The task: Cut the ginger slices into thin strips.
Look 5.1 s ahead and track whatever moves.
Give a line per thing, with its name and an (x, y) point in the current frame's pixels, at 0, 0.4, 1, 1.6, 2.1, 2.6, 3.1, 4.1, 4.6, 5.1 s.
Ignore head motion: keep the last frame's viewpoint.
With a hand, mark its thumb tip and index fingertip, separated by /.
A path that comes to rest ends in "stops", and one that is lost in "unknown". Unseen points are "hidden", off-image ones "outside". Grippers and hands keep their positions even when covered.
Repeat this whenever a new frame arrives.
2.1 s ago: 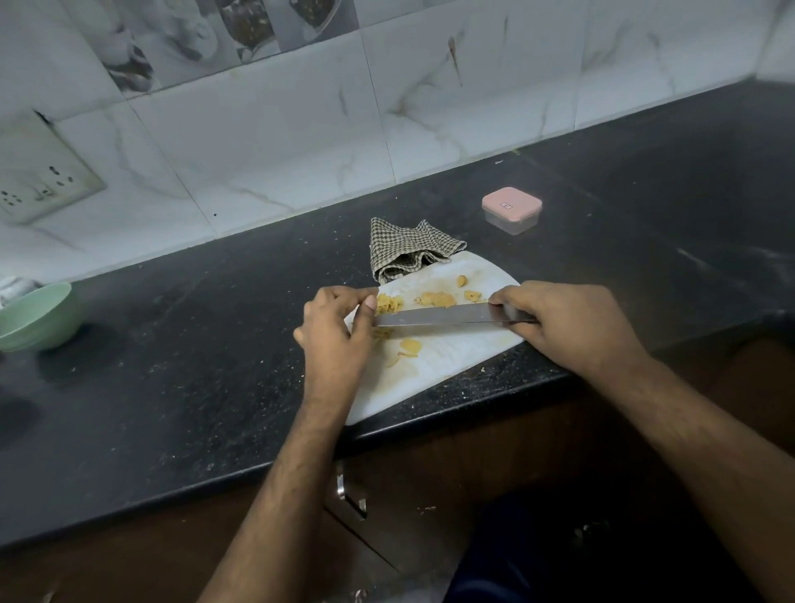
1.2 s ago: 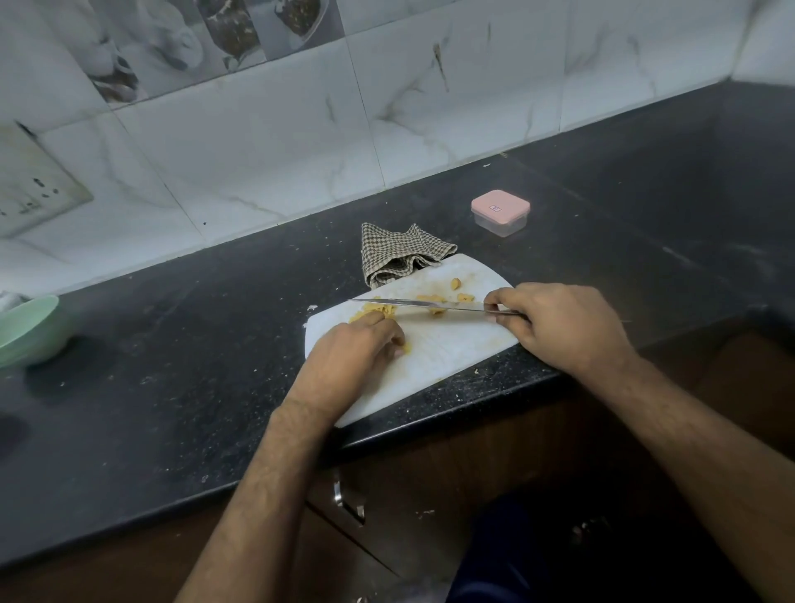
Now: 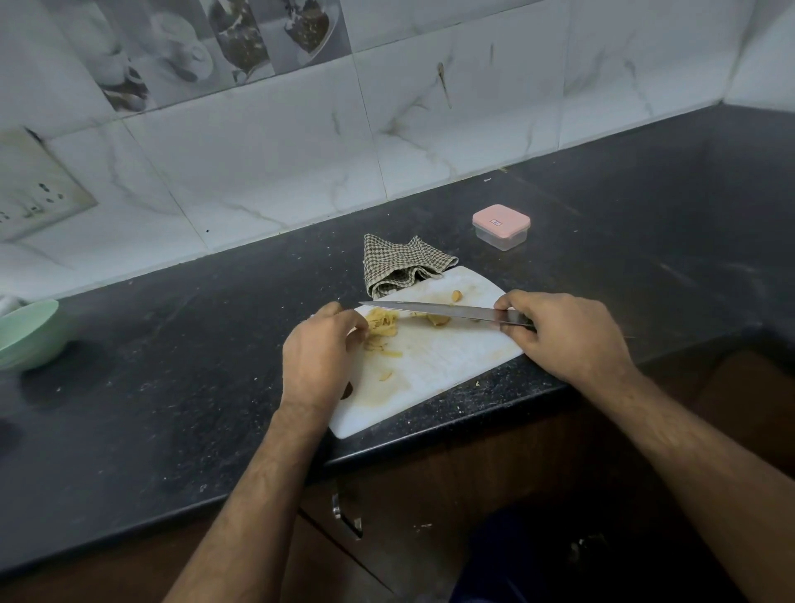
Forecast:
long kitchen knife: (479, 313) (481, 306) (484, 301) (480, 307) (474, 320) (463, 334) (464, 357) (465, 365) (458, 365) (458, 368)
ginger slices: (435, 320) (435, 320) (442, 316) (431, 334) (405, 355) stops
left hand: (357, 330)/(362, 328) (397, 324)/(402, 314) (444, 315)/(433, 310) (423, 330)/(423, 333) (421, 347)/(399, 342) (416, 346)/(402, 339) (415, 343)/(403, 336) (412, 344)/(399, 338) (416, 347)/(407, 339) (413, 347)/(401, 343)
right hand: (503, 323)/(501, 310) (505, 315)/(507, 304) (509, 311)/(511, 300) (503, 315)/(505, 303) (494, 323)/(490, 315) (480, 338)/(484, 331) (488, 356)/(503, 370) (504, 369)/(511, 380) (495, 371)/(483, 375) (501, 375)/(486, 376)

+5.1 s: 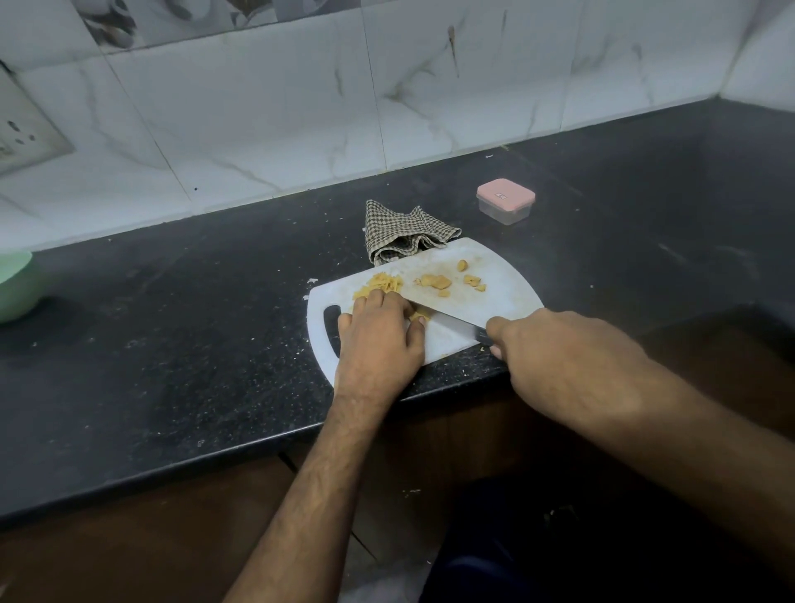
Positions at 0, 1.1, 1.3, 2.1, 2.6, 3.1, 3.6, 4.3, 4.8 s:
long kitchen knife: (470, 329) (466, 329) (473, 330) (475, 332) (477, 339) (490, 342) (470, 331) (488, 339) (473, 344)
right hand: (513, 337)/(497, 339) (487, 330)/(488, 338) (499, 336)/(495, 341) (506, 340)/(494, 340) (519, 351)/(507, 347) (518, 348)/(522, 355) (543, 367)/(512, 345) (513, 353)/(526, 356) (547, 372)/(499, 343)

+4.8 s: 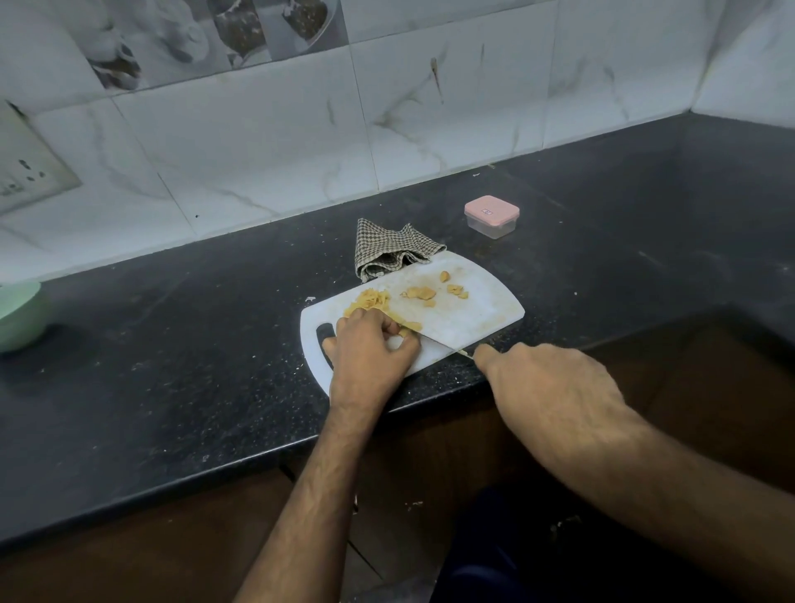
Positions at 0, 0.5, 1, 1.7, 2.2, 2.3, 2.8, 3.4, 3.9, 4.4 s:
long kitchen knife: (462, 353) (476, 346) (475, 342) (463, 354) (458, 352) (462, 354) (448, 349) (462, 352) (462, 359) (472, 339)
right hand: (532, 376)/(486, 351) (543, 359)/(502, 345) (503, 347)/(506, 350) (509, 369)/(487, 361) (484, 356)/(478, 357) (483, 356)/(485, 363) (486, 370)/(467, 358) (483, 353)/(487, 359) (487, 366)/(485, 366) (504, 344)/(504, 348)

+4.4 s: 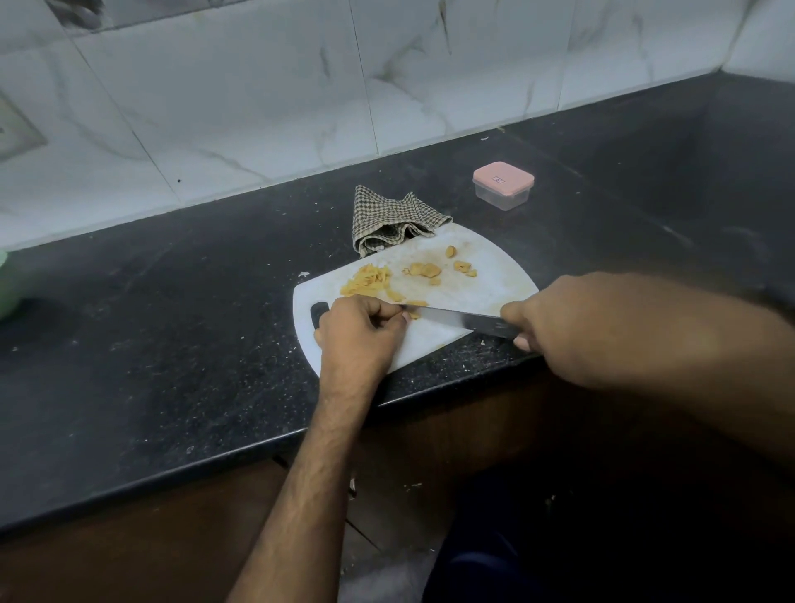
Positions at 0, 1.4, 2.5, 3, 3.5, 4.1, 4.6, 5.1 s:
long kitchen knife: (484, 324) (480, 328) (474, 276) (461, 284) (465, 283) (475, 275) stops
left hand: (408, 313)/(409, 324) (405, 314)/(404, 325) (416, 313)/(402, 314) (401, 309)/(403, 311) (400, 309)/(396, 315) (385, 309)/(386, 313) (393, 310)/(384, 304) (397, 301)/(377, 313)
right hand: (521, 332)/(520, 336) (510, 335)/(514, 337) (492, 281)/(504, 277) (488, 292)/(489, 281) (496, 289)/(495, 279) (506, 280)/(506, 272) stops

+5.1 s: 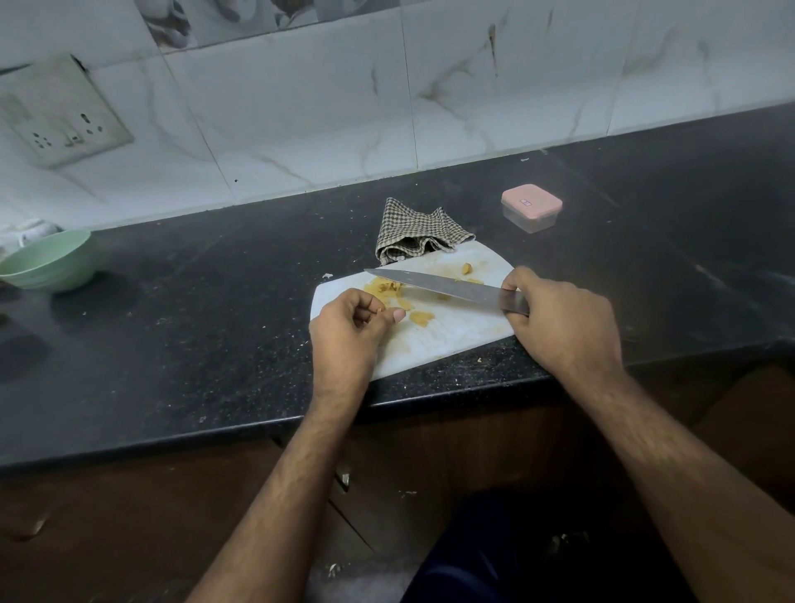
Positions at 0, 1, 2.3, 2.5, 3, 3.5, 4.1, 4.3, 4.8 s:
ginger slices: (421, 318) (421, 318) (422, 320) (420, 316) (418, 316) (399, 301) (398, 307) (397, 310) (392, 312)
left hand: (403, 308)/(384, 316) (412, 314)/(415, 303) (414, 316)/(423, 314) (411, 317)/(419, 307) (409, 314)/(412, 315) (388, 300)/(384, 295) (386, 303)/(387, 304) (381, 314)/(381, 308) (375, 301)/(378, 300)

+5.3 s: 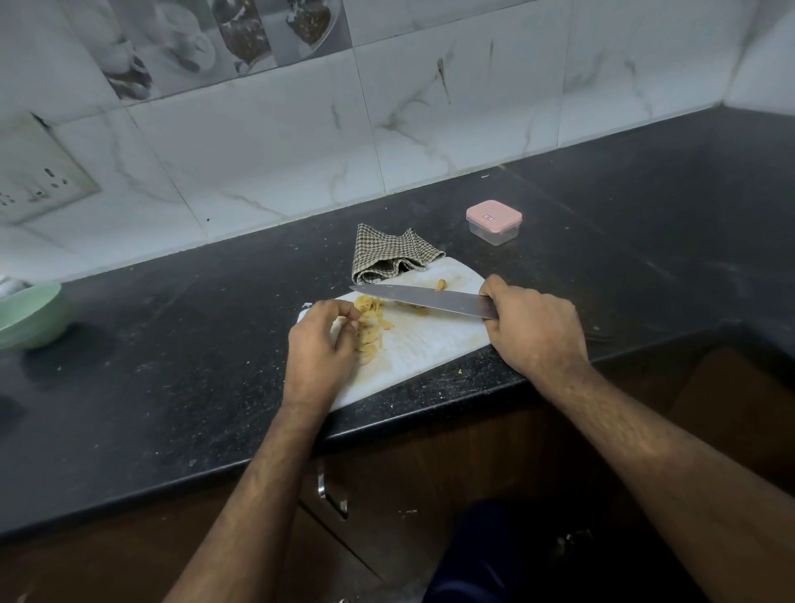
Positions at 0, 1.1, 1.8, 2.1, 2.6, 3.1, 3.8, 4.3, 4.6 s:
ginger slices: (369, 339) (365, 344) (371, 339) (372, 331) (369, 324) (371, 325) (372, 319) stops
left hand: (350, 324)/(358, 318) (338, 326)/(348, 324) (375, 348)/(369, 342) (365, 332)/(362, 337) (372, 348)/(359, 329) (368, 354)/(364, 349) (350, 331)/(364, 326) (391, 333)/(380, 335) (369, 319)/(372, 317)

